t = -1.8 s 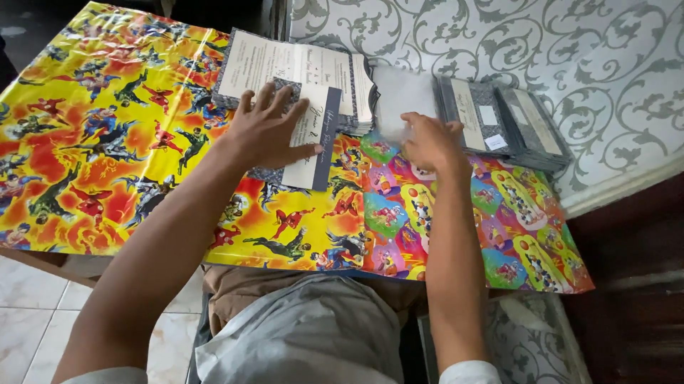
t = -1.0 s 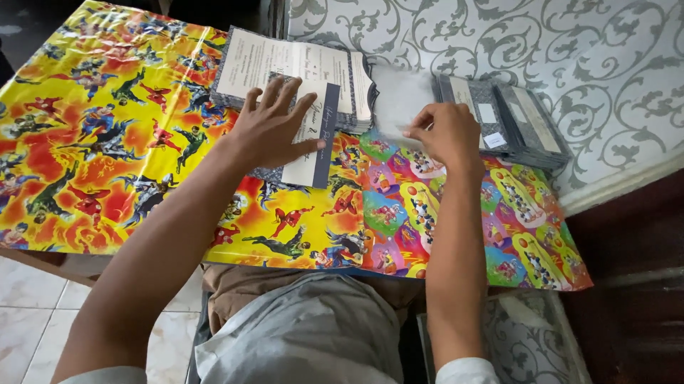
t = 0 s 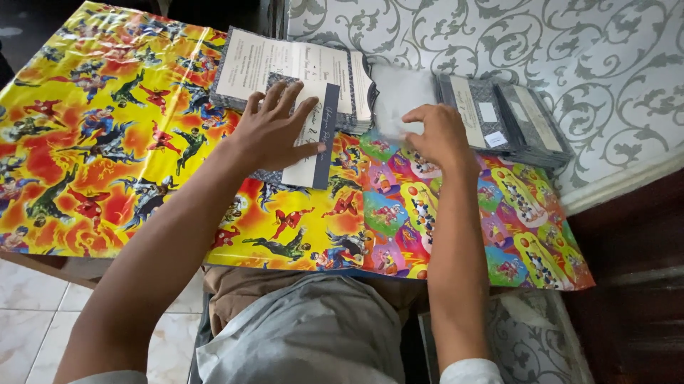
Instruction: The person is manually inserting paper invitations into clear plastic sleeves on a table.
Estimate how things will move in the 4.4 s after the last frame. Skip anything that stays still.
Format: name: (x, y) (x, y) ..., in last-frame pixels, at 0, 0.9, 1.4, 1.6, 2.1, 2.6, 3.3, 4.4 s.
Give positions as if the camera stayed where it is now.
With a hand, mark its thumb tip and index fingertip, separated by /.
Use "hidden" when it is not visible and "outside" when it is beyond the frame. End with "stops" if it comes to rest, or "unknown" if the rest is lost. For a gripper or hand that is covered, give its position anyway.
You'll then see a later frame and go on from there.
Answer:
clear plastic sleeve: (404, 100) (402, 98) (402, 101) (403, 101) (420, 55) (342, 82) (303, 95) (277, 133)
left hand: (322, 147)/(315, 101) (363, 166)/(372, 130) (364, 165)/(362, 126) (364, 164)/(363, 125) (356, 135)/(343, 70) (326, 96)/(280, 24) (285, 73)/(255, 35) (294, 65)/(295, 59)
right hand: (409, 134)/(405, 123) (400, 129)/(411, 97) (405, 154)/(417, 105) (420, 139)/(426, 101) (424, 78)/(443, 49) (382, 90)/(396, 61) (359, 99)/(360, 94) (333, 112)/(330, 113)

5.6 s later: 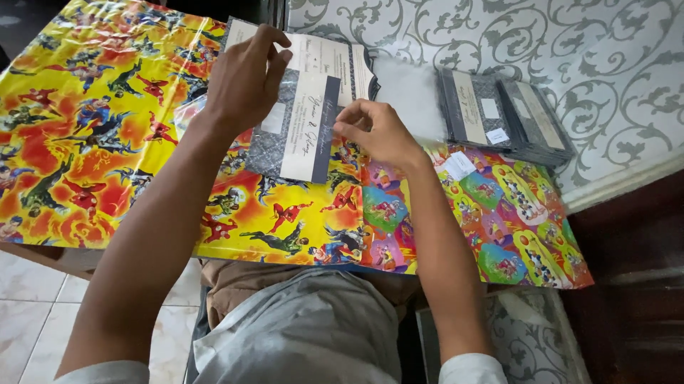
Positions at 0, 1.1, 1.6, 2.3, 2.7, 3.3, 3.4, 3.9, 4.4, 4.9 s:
folded navy and cream invitation: (294, 127) (294, 127) (294, 127) (294, 127) (294, 127) (391, 72) (404, 56) (373, 42) (369, 45) (373, 54)
clear plastic sleeve: (274, 119) (270, 133) (270, 135) (265, 137) (257, 132) (255, 137) (255, 139) (258, 141) (256, 140) (253, 136)
left hand: (286, 52)/(285, 44) (307, 69)/(300, 59) (296, 91)/(318, 78) (296, 89)/(301, 95) (288, 83)/(293, 89) (290, 92)/(296, 94) (296, 100)/(298, 97) (297, 95)/(300, 93) (294, 87)/(299, 83) (291, 76)/(295, 72)
right hand: (334, 125)/(337, 125) (324, 108)/(329, 101) (322, 113)/(318, 97) (327, 103)/(325, 96) (330, 123)/(332, 136) (422, 80)/(416, 76) (428, 73)/(425, 71) (379, 79)/(391, 79) (369, 86)/(381, 92) (377, 89)/(386, 76)

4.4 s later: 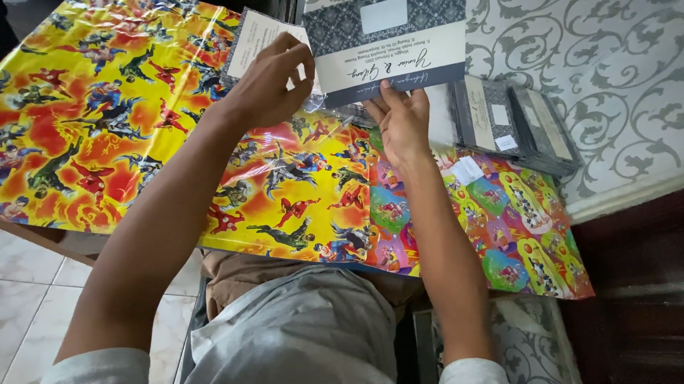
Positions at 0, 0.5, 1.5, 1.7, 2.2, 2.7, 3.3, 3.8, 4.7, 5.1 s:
folded navy and cream invitation: (387, 44) (390, 52) (377, 59) (379, 60) (380, 60) (443, 71) (355, 149) (377, 121) (375, 133) (376, 135)
clear plastic sleeve: (267, 133) (265, 129) (270, 123) (271, 124) (272, 124) (278, 125) (273, 134) stops
left hand: (309, 82)/(314, 78) (307, 70)/(310, 67) (320, 77)/(305, 53) (310, 74)/(305, 51) (309, 85)/(305, 51) (300, 78)/(310, 57) (306, 117)/(325, 88) (316, 108)/(329, 88) (316, 89)/(317, 66) (314, 83)/(319, 70)
right hand: (384, 85)/(395, 92) (391, 88)/(401, 76) (389, 88)/(402, 68) (390, 87)/(402, 68) (391, 87)/(401, 69) (452, 82)/(455, 72) (339, 130)/(356, 126) (371, 93)/(397, 90) (358, 99)/(374, 96) (354, 100)/(371, 95)

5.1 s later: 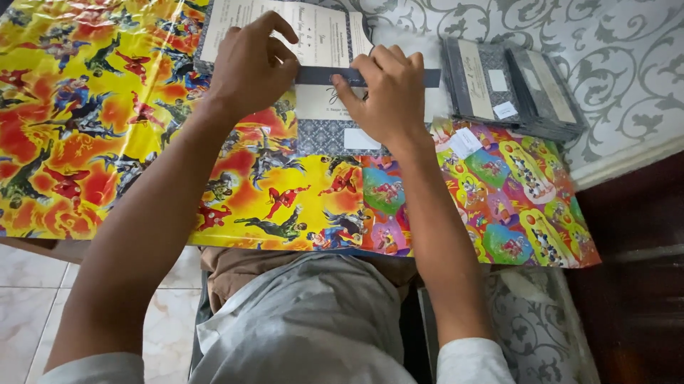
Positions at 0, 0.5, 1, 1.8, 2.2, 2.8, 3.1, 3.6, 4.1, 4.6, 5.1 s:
folded navy and cream invitation: (361, 112) (355, 111) (342, 106) (332, 71) (348, 58) (350, 55) (352, 53) (352, 50) (346, 49) (329, 53) (320, 55)
clear plastic sleeve: (254, 115) (252, 112) (251, 107) (238, 91) (243, 63) (251, 59) (254, 56) (251, 52) stops
left hand: (290, 60)/(294, 45) (292, 74)/(295, 42) (294, 70)/(298, 41) (282, 45)/(273, 16) (312, 113)/(312, 25) (300, 75)/(321, 39) (297, 66)/(315, 23) (299, 71)/(321, 32) (298, 66)/(315, 35) (308, 80)/(323, 39) (302, 80)/(323, 41)
right hand: (334, 76)/(353, 68) (343, 76)/(349, 68) (343, 70)/(353, 57) (376, 65)/(382, 38) (393, 58)/(400, 36) (393, 56)/(407, 37) (395, 57)/(407, 34) (394, 52)/(424, 33) (391, 52)/(408, 31) (374, 53)/(404, 37) (388, 58)/(384, 39)

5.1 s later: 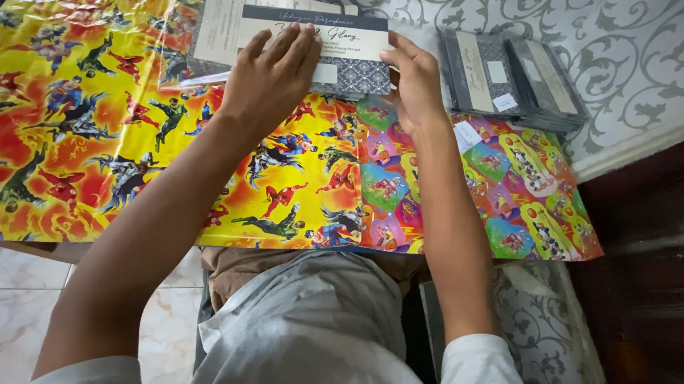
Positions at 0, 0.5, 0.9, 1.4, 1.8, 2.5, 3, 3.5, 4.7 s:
folded navy and cream invitation: (315, 51) (296, 50) (292, 51) (285, 62) (275, 66) (276, 74) (271, 81) (271, 83) (278, 86)
clear plastic sleeve: (248, 47) (254, 47) (255, 48) (264, 62) (265, 66) (272, 75) (271, 82) (271, 84) (278, 86)
left hand: (298, 77)/(318, 37) (303, 78)/(323, 42) (304, 79)/(322, 45) (303, 82)/(321, 49) (306, 81)/(320, 50) (313, 84)/(322, 56) (317, 88)/(331, 61) (320, 85)/(332, 62) (281, 34)/(274, 34)
right hand: (384, 52)/(381, 32) (363, 59)/(365, 37) (362, 59)/(366, 42) (365, 57)/(357, 46) (360, 60)/(349, 49) (353, 62)/(342, 51) (363, 49)/(339, 58) (353, 55)/(336, 59) (345, 73)/(343, 50)

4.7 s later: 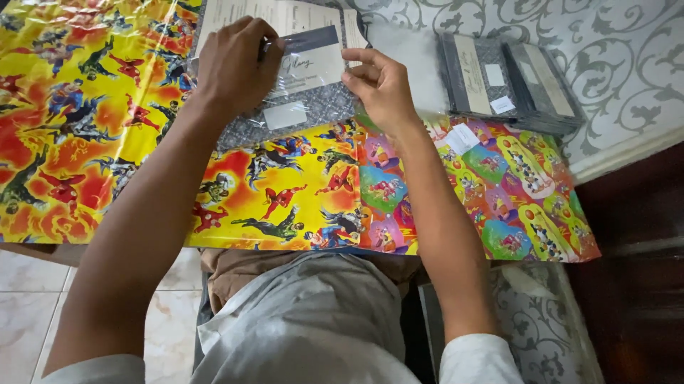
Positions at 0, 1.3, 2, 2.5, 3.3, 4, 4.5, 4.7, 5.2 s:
folded navy and cream invitation: (278, 90) (265, 96) (262, 100) (262, 101) (260, 104) (260, 104) (262, 105) stops
clear plastic sleeve: (278, 90) (265, 96) (262, 100) (262, 101) (260, 104) (260, 104) (262, 105) stops
small white paper slip: (461, 139) (461, 144) (461, 143) (462, 140) (463, 139) (461, 140) (444, 97) (399, 71) (348, 69)
left hand: (280, 39)/(274, 39) (282, 48)/(270, 50) (282, 53)/(272, 50) (284, 54)/(272, 53) (283, 56)/(272, 54) (282, 53)/(275, 57) (281, 55)/(275, 57) (282, 54)/(275, 59) (277, 50)/(274, 57)
right hand: (344, 77)/(342, 55) (450, 133)/(469, 132) (448, 132)/(463, 129) (451, 127)/(469, 126) (452, 117)/(475, 117) (448, 126)/(470, 129) (438, 93)/(448, 74) (403, 67)/(402, 63) (357, 62)/(356, 59)

